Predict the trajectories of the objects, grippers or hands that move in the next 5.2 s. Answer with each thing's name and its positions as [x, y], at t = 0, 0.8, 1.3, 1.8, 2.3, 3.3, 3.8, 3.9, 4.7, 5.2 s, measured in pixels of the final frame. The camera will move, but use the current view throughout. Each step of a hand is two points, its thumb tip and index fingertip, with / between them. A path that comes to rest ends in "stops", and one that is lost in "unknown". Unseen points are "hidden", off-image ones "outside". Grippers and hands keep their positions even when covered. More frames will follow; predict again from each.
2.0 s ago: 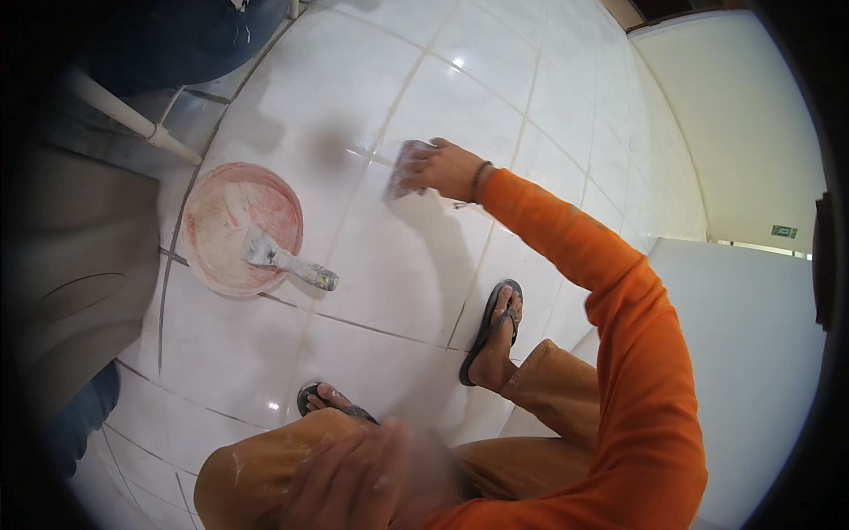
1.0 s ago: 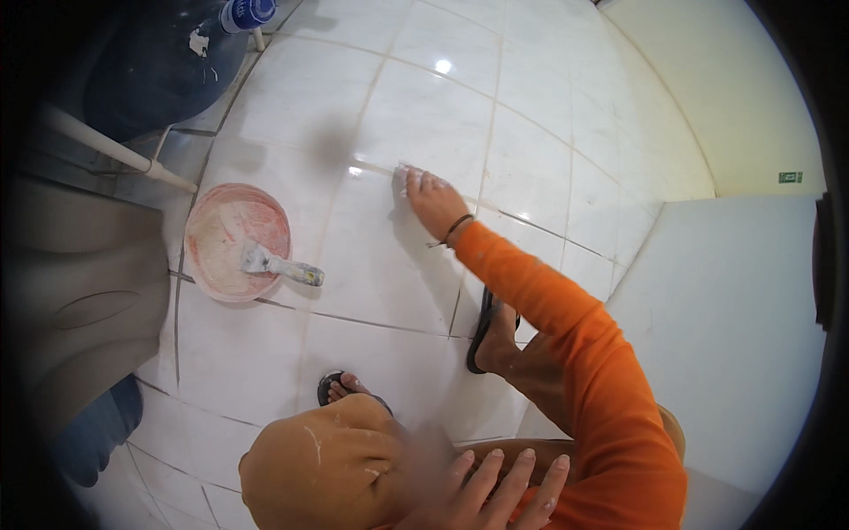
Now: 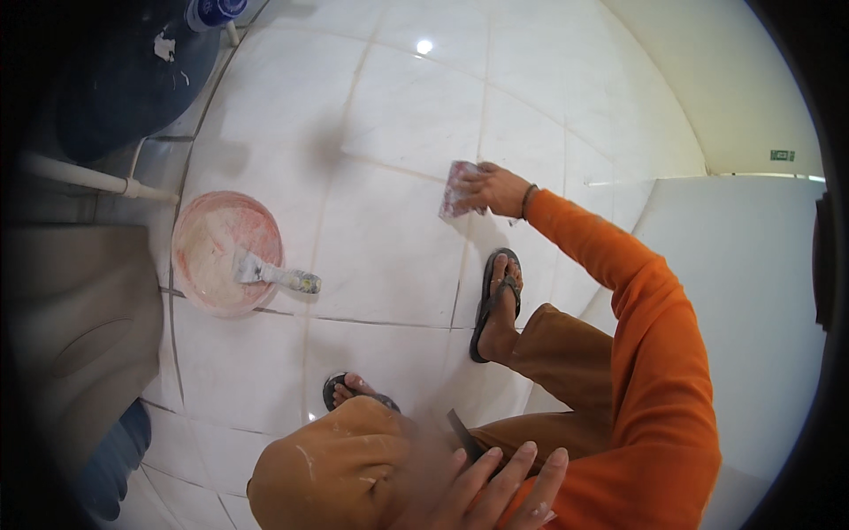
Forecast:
flat pink-and-white grout spreader: [459, 189] [548, 230] [495, 225] [494, 194] [522, 214] [480, 118] [479, 187] [498, 175] [492, 195] [536, 215]
left hand: [552, 500]/[555, 453] [501, 481]/[505, 424] [474, 451]/[453, 394] [462, 424]/[426, 371] [472, 409]/[432, 361] [452, 403]/[423, 347] [446, 431]/[417, 378] [447, 435]/[419, 385] [436, 430]/[396, 383] [453, 438]/[417, 391]
right hand: [475, 199]/[452, 207] [560, 237]/[559, 229] [495, 246]/[491, 223] [512, 212]/[492, 208] [524, 237]/[516, 214] [503, 131]/[479, 116] [506, 195]/[480, 183] [514, 189]/[498, 177] [504, 210]/[490, 211] [544, 229]/[530, 224]

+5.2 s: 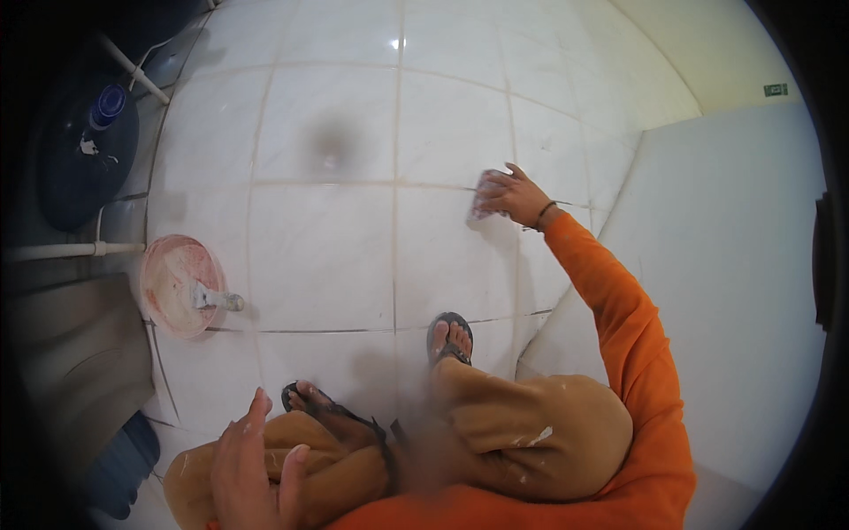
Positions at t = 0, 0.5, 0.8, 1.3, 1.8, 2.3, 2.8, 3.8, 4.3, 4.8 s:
flat pink-and-white grout spreader: [486, 195] [422, 186] [475, 207] [405, 176] [420, 161] [384, 178] [433, 202] [392, 116] [413, 261] [458, 183]
left hand: [293, 448]/[257, 397] [282, 434]/[249, 388] [290, 439]/[258, 387] [276, 433]/[242, 391] [292, 446]/[256, 394] [290, 457]/[251, 406] [299, 458]/[262, 408] [310, 443]/[270, 390] [309, 458]/[267, 407] [284, 459]/[251, 418]
right hand: [498, 209]/[480, 206] [440, 201]/[421, 202] [489, 220]/[469, 218] [426, 192]/[398, 182] [449, 175]/[422, 161] [410, 186]/[389, 177] [454, 212]/[425, 210] [420, 128]/[398, 118] [423, 276]/[396, 268] [466, 201]/[454, 173]

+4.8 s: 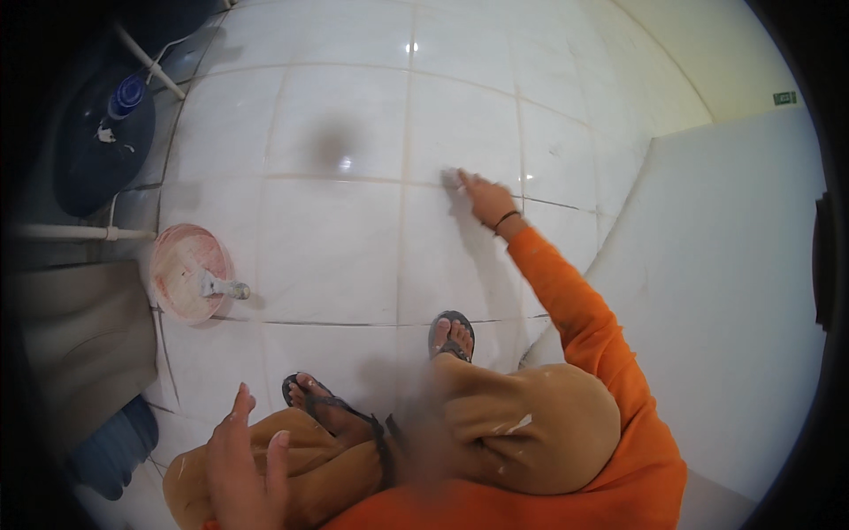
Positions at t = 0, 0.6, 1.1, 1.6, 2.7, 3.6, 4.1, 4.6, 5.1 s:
flat pink-and-white grout spreader: [463, 183] [426, 178] [511, 201] [482, 225] [504, 218] [466, 206] [409, 176] [452, 191] [484, 186]
left hand: [274, 438]/[246, 397] [278, 431]/[246, 382] [280, 428]/[251, 377] [274, 426]/[240, 387] [264, 414]/[233, 368] [278, 418]/[238, 373] [259, 418]/[230, 371] [268, 421]/[236, 373] [272, 429]/[238, 378]
right hand: [471, 201]/[458, 173] [445, 191]/[423, 191] [521, 219]/[498, 202] [490, 237]/[489, 211] [504, 236]/[501, 214] [472, 222]/[472, 204] [409, 197]/[410, 187] [446, 210]/[445, 184] [478, 202]/[482, 187]

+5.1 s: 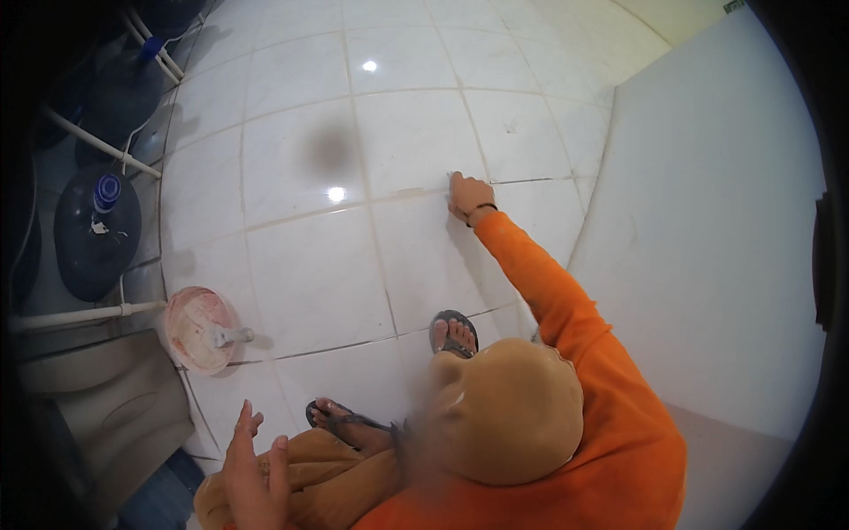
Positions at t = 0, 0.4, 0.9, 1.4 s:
flat pink-and-white grout spreader: [452, 184] [362, 226] [512, 205] [365, 194]
right hand: [450, 201]/[451, 186] [376, 240]/[372, 224] [506, 206]/[500, 199] [376, 209]/[354, 196]

